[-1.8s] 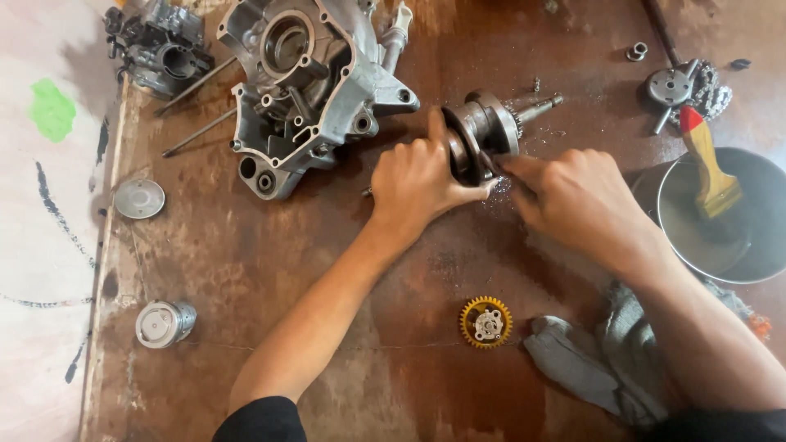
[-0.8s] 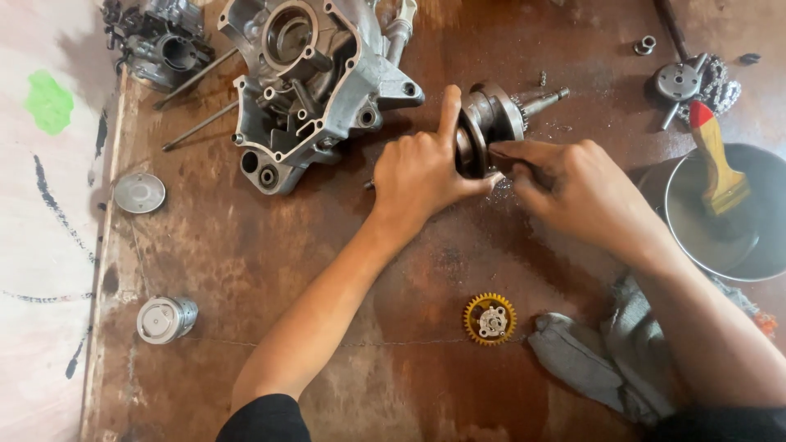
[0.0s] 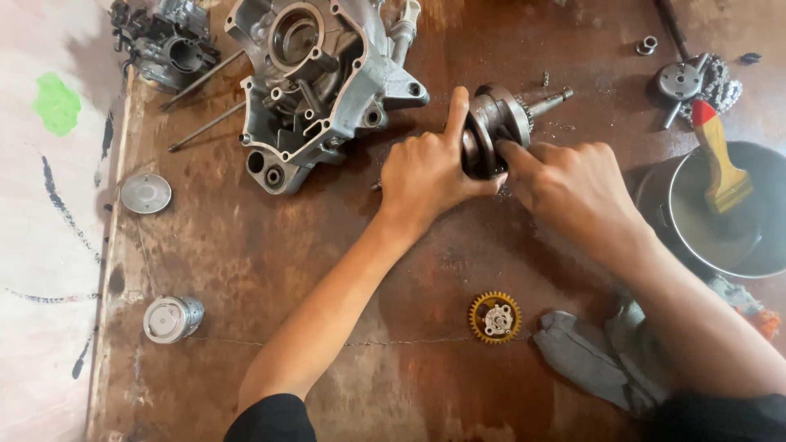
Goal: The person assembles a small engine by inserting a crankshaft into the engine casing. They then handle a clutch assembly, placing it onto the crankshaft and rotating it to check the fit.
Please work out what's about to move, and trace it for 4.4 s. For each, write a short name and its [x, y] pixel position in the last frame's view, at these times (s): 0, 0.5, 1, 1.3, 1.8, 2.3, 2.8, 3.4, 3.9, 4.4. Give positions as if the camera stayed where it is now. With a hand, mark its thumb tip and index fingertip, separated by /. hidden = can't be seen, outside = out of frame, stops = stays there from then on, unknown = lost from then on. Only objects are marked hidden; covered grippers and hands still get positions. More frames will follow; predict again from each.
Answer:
folded brown sandpaper: [502, 150] [505, 142] [490, 122] [496, 137] [503, 149] [500, 158] [555, 85] [522, 115] [499, 150] [499, 146]
left hand: [500, 176]/[456, 86] [503, 186]/[450, 92] [506, 174]/[460, 76] [502, 181]/[468, 84] [503, 182]/[458, 77] [498, 184]/[458, 75] [499, 176]/[457, 72] [499, 173]/[447, 67] [496, 180]/[454, 73] [493, 178]/[453, 79]
right hand: [520, 176]/[507, 143] [522, 164]/[508, 142] [503, 172]/[493, 118] [510, 182]/[503, 136] [521, 168]/[504, 121] [519, 178]/[509, 144] [555, 116]/[546, 80] [555, 160]/[516, 111] [516, 181]/[500, 138] [514, 181]/[512, 146]

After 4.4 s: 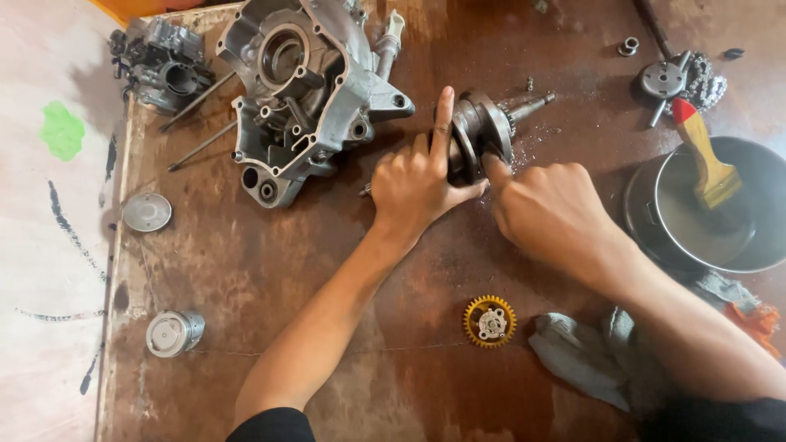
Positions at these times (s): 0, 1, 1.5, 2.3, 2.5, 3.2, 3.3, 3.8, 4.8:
folded brown sandpaper: [490, 151] [484, 146] [489, 161] [493, 161] [500, 122] [483, 156] [481, 160] [480, 171] [515, 215]
left hand: [486, 182]/[441, 87] [488, 193]/[449, 92] [485, 197]/[446, 95] [488, 196]/[447, 97] [484, 196]/[448, 96] [487, 196]/[445, 96] [486, 197]/[444, 95] [484, 203]/[449, 95] [492, 197]/[446, 98]
right hand: [506, 185]/[503, 150] [495, 193]/[487, 164] [507, 194]/[490, 167] [512, 190]/[492, 151] [514, 155]/[519, 125] [503, 185]/[493, 148] [500, 191]/[495, 160] [498, 204]/[485, 163] [517, 226]/[567, 223]

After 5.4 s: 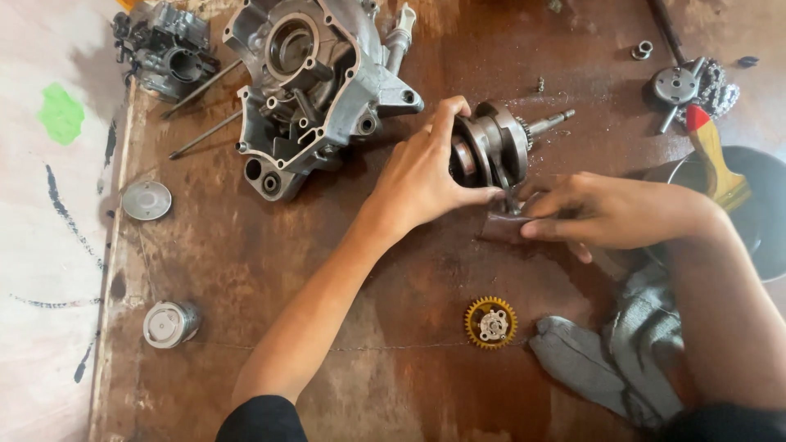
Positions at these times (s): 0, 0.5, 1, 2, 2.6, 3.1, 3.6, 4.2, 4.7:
folded brown sandpaper: [506, 227] [500, 230] [520, 174] [490, 127] [507, 168] [503, 151] [509, 151] [499, 135] [494, 141]
left hand: [500, 194]/[462, 102] [497, 193]/[478, 124] [468, 179]/[480, 131] [502, 182]/[454, 116] [506, 200]/[468, 125] [511, 205]/[471, 125] [507, 202]/[467, 119] [499, 205]/[459, 116] [498, 196]/[473, 124]
right hand: [525, 239]/[525, 238] [517, 236]/[517, 238] [531, 207]/[527, 195] [508, 182]/[503, 134] [519, 206]/[503, 149] [520, 201]/[494, 141] [514, 196]/[504, 137] [510, 176]/[502, 116] [515, 191]/[499, 139]

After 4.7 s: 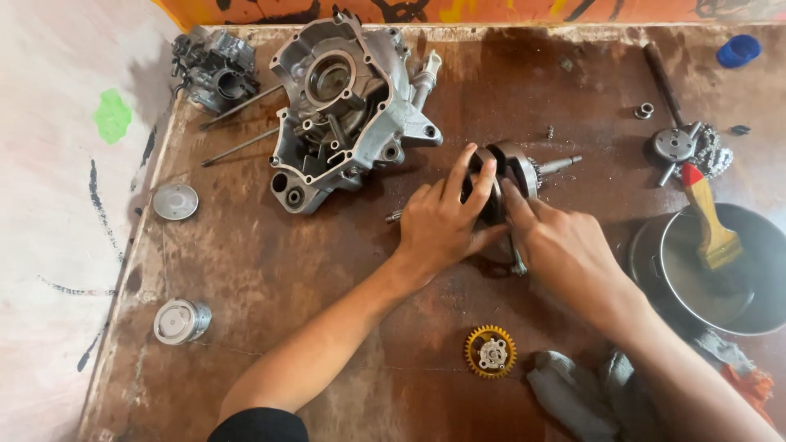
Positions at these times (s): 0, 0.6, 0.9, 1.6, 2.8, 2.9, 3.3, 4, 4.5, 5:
folded brown sandpaper: [511, 179] [515, 176] [515, 183] [518, 186] [513, 206] [514, 195] [511, 192] [519, 184] [531, 182] [526, 180]
right hand: [527, 228]/[516, 178] [532, 225]/[512, 198] [537, 226]/[517, 204] [544, 232]/[515, 197] [541, 242]/[533, 217] [538, 243]/[527, 216] [538, 242]/[520, 206] [559, 236]/[503, 190] [580, 225]/[510, 189] [548, 224]/[519, 185]

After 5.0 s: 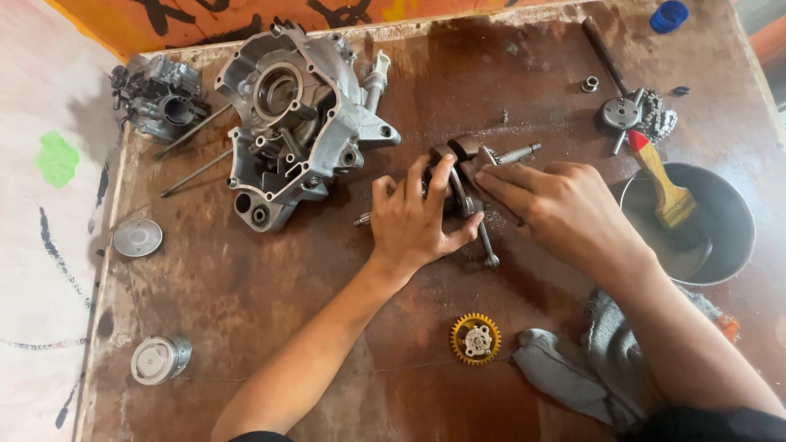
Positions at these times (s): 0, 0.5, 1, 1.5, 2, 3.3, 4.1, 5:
folded brown sandpaper: [481, 168] [477, 196] [491, 170] [481, 167] [496, 217] [495, 188] [475, 201] [483, 211]
left hand: [479, 214]/[446, 156] [481, 219]/[437, 158] [483, 225]/[436, 154] [482, 223]/[433, 151] [485, 228]/[439, 152] [470, 230]/[434, 143] [480, 229]/[453, 148] [474, 228]/[450, 148]
right hand: [509, 208]/[475, 174] [488, 217]/[470, 172] [543, 223]/[491, 179] [517, 204]/[473, 175] [494, 216]/[485, 196] [492, 186]/[482, 169] [482, 217]/[487, 205] [487, 234]/[478, 168]

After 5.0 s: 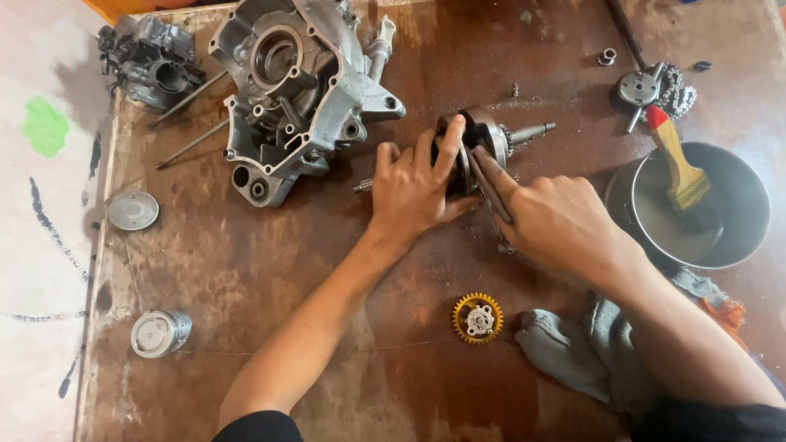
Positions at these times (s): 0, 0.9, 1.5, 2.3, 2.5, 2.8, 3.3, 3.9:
folded brown sandpaper: [490, 187] [492, 196] [493, 177] [483, 172] [484, 158] [492, 161] [489, 150] [497, 170]
right hand: [494, 210]/[487, 141] [521, 213]/[494, 141] [478, 188]/[485, 147] [506, 211]/[482, 150] [524, 215]/[484, 155] [517, 222]/[488, 156] [489, 203]/[480, 152] [518, 213]/[488, 156]

